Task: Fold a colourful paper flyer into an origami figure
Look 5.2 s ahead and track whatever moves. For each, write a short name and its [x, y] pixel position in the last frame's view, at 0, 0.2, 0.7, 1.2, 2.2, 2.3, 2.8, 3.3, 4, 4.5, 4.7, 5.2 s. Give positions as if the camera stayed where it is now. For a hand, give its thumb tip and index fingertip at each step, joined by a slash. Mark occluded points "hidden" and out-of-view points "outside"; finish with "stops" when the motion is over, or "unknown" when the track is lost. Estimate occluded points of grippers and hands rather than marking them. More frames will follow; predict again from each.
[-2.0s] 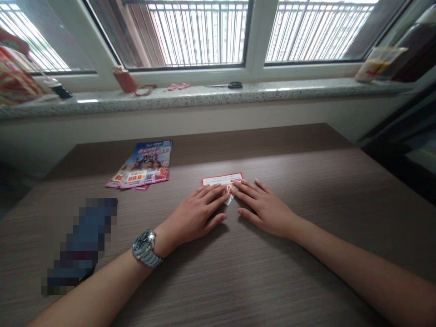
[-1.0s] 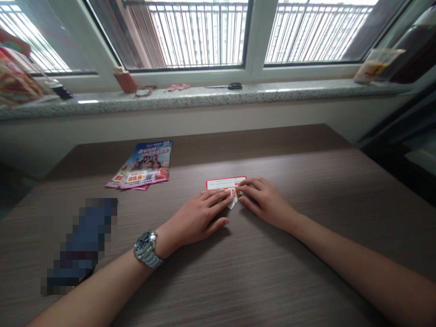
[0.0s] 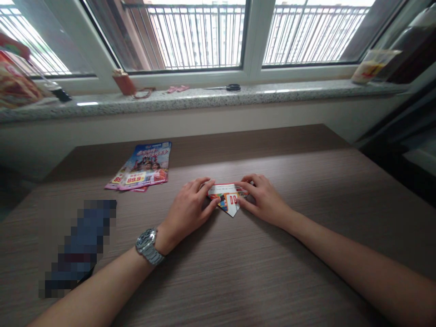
left hand: [218, 199]/[217, 182] [218, 201]/[217, 183] [218, 201]/[217, 187] [218, 202]/[217, 191] [220, 204]/[227, 195] [221, 205]/[227, 197] [223, 212]/[232, 203] [223, 214]/[232, 203] [224, 217]/[234, 205] [224, 217]/[236, 203] [225, 218]/[236, 204] [225, 218]/[233, 202]
right hand: [239, 199]/[233, 185] [238, 199]/[233, 184] [239, 199]/[234, 181] [238, 199]/[236, 188] [237, 205]/[230, 197] [238, 206]/[230, 199] [239, 207]/[230, 202] [241, 211]/[230, 204] [241, 211]/[231, 204] [241, 211]/[230, 204] [241, 211]/[230, 204] [240, 218]/[229, 204]

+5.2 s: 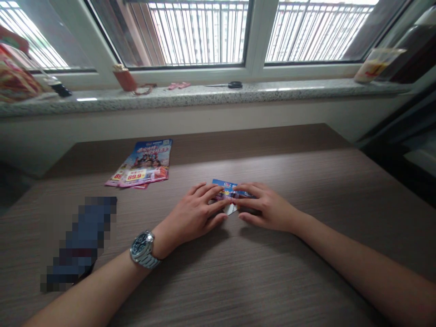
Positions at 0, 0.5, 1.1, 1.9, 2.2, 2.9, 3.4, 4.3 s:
right hand: [240, 216]/[230, 203] [240, 222]/[230, 206] [239, 217]/[228, 201] [239, 214]/[229, 201] [241, 204]/[231, 199] [234, 192]/[234, 193] [234, 196]/[235, 196] [239, 219]/[241, 213]

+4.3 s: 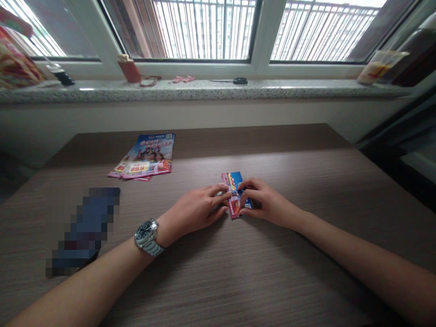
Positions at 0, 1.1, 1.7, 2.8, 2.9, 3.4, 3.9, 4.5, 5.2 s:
right hand: [240, 213]/[242, 207] [239, 210]/[241, 207] [236, 190]/[237, 191] [233, 175]/[236, 177] [233, 178]/[236, 178] [238, 194]/[240, 194] [239, 213]/[241, 206] [242, 216]/[238, 204] [242, 220]/[234, 202]

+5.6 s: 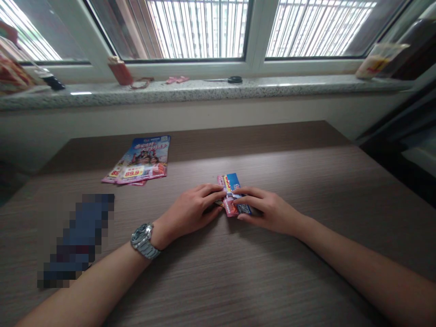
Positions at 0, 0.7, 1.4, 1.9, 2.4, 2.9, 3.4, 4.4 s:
folded colourful paper flyer: [231, 194] [231, 193] [231, 193] [232, 191] [233, 183] [234, 186] [232, 191] [230, 192]
left hand: [221, 208]/[230, 196] [221, 206]/[228, 197] [214, 196]/[220, 191] [211, 194]/[215, 181] [213, 191]/[214, 171] [222, 208]/[232, 189] [223, 208]/[231, 194] [223, 207]/[229, 203]
right hand: [241, 218]/[232, 205] [245, 209]/[235, 200] [248, 204]/[240, 200] [248, 198]/[244, 197] [248, 191]/[245, 181] [247, 189]/[243, 179] [248, 199]/[239, 186] [244, 202]/[237, 203]

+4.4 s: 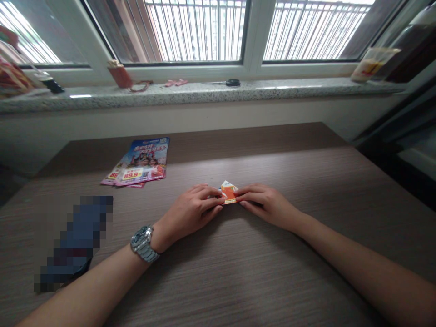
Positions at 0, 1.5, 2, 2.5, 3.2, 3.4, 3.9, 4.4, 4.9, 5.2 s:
folded colourful paper flyer: [228, 193] [228, 194] [228, 194] [228, 194] [228, 194] [228, 194] [229, 197] [233, 205] stops
left hand: [221, 208]/[228, 204] [222, 209]/[234, 200] [221, 209]/[231, 199] [220, 208]/[230, 198] [220, 208]/[231, 198] [221, 208]/[232, 198] [224, 217]/[233, 202] [226, 223]/[237, 210] [227, 228]/[238, 211] [227, 227]/[237, 209]
right hand: [243, 204]/[235, 204] [240, 205]/[227, 197] [240, 208]/[228, 200] stops

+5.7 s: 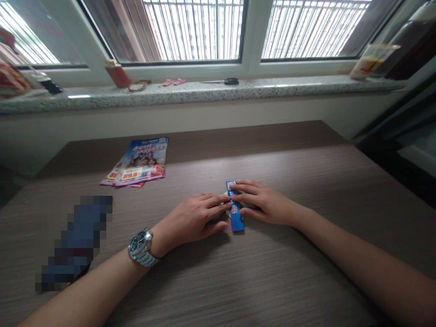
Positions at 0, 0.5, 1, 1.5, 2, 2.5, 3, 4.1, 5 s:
right hand: [241, 213]/[229, 200] [243, 211]/[230, 200] [244, 214]/[233, 206] [243, 213]/[232, 205] [244, 213]/[232, 205] [244, 212]/[232, 205] [244, 212]/[232, 206] [243, 210]/[233, 206] [240, 197]/[241, 198]

